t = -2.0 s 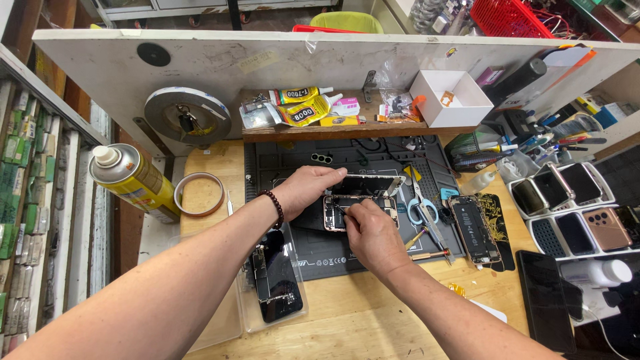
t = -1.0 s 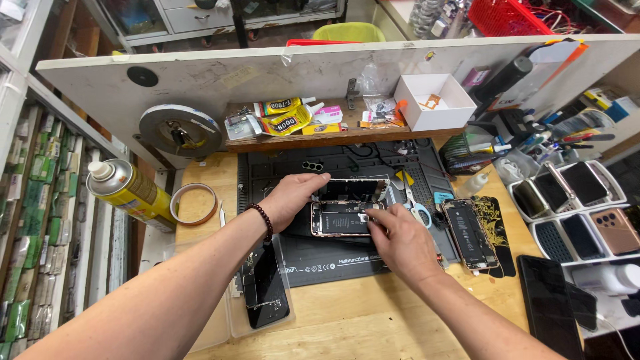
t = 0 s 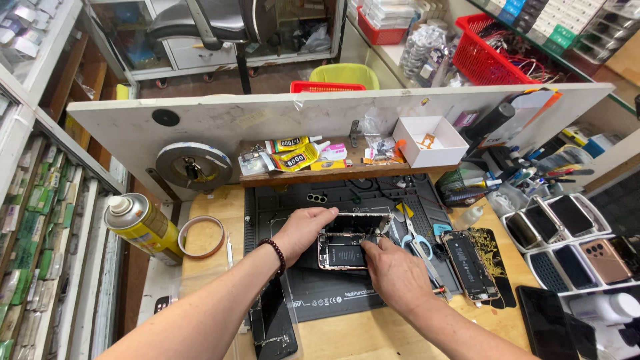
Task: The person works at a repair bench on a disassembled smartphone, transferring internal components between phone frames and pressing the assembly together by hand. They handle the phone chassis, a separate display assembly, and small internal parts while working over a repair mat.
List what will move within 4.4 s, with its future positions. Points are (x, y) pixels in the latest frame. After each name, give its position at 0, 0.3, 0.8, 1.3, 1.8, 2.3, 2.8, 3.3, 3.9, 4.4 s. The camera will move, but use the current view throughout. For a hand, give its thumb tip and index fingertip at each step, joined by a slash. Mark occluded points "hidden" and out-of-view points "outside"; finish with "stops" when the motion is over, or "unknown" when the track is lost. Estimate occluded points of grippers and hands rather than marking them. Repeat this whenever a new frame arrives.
right hand: (369, 257)/(364, 242) (369, 259)/(366, 241) (371, 257)/(365, 245) (370, 257)/(378, 238) (370, 259)/(369, 243) (369, 258)/(368, 244) (371, 259)/(373, 240) (371, 260)/(375, 243) (370, 259)/(369, 247) (366, 273)/(375, 239)

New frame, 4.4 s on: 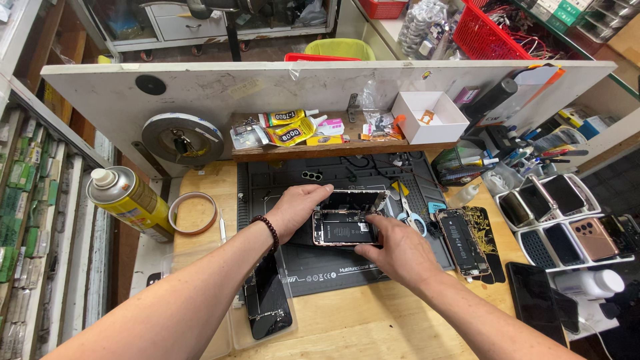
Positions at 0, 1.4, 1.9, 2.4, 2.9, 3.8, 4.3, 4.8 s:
right hand: (359, 250)/(369, 216) (369, 230)/(371, 217) (366, 227)/(364, 218) (370, 229)/(369, 219) (365, 231)/(363, 220) (363, 233)/(364, 221) stops

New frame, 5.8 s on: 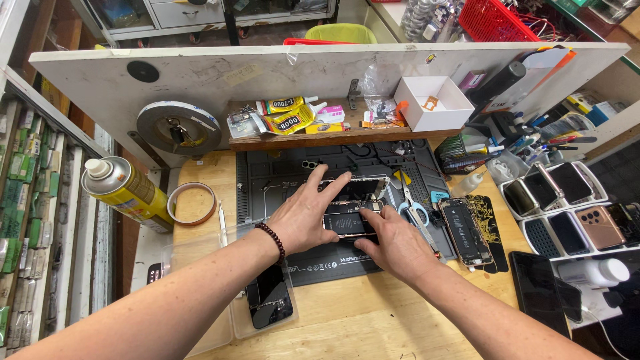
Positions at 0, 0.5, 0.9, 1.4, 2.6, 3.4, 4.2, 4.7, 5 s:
right hand: (359, 245)/(363, 208) (357, 244)/(362, 209) (370, 218)/(371, 204) (367, 216)/(365, 194) (363, 213)/(363, 206) (362, 211)/(362, 204) (363, 208)/(368, 207) stops

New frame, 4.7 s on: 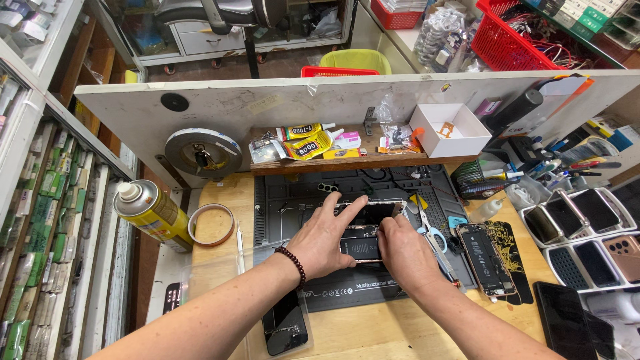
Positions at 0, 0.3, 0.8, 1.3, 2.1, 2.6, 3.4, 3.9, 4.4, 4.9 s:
right hand: (380, 232)/(385, 231) (379, 234)/(386, 233) (383, 239)/(387, 235) (383, 239)/(386, 234) (385, 238)/(386, 232) (389, 244)/(384, 234) stops

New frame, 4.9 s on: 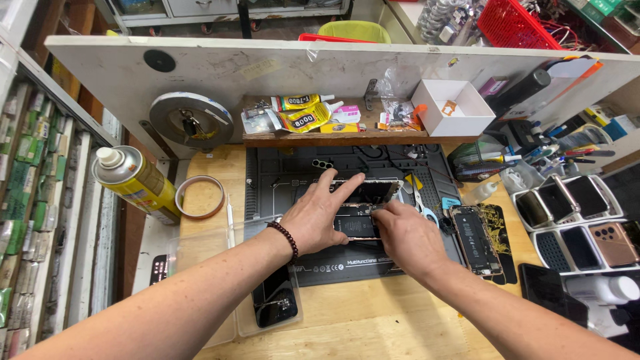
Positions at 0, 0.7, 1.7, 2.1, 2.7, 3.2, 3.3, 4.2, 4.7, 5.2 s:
left hand: (346, 246)/(363, 175) (344, 246)/(361, 174) (344, 247)/(361, 176) (344, 247)/(360, 178) (344, 247)/(361, 178) (345, 247)/(363, 178) (345, 247)/(363, 178) (331, 243)/(354, 172) (327, 237)/(358, 171) (329, 237)/(359, 172)
right hand: (384, 226)/(379, 219) (378, 227)/(375, 216) (378, 222)/(380, 214) (376, 223)/(375, 216) (372, 229)/(375, 219) (375, 229)/(375, 219) (377, 231)/(376, 220) (381, 220)/(380, 211) (370, 217)/(370, 211) (371, 226)/(371, 218)

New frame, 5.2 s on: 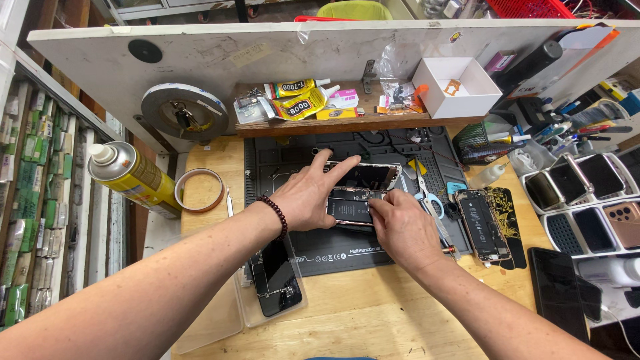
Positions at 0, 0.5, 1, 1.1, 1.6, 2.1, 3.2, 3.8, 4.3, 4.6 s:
thin black tweezers: hidden hidden hidden hidden hidden hidden (415, 214) (409, 209) (393, 206) (387, 212)
right hand: (372, 212)/(372, 204) (373, 210)/(373, 211) (377, 211)/(378, 200) (376, 210)/(376, 199) (375, 209)/(372, 196) (369, 201)/(374, 201) (435, 211)/(436, 207) (405, 221)/(410, 201) (391, 213)/(394, 202) (386, 216)/(386, 206)

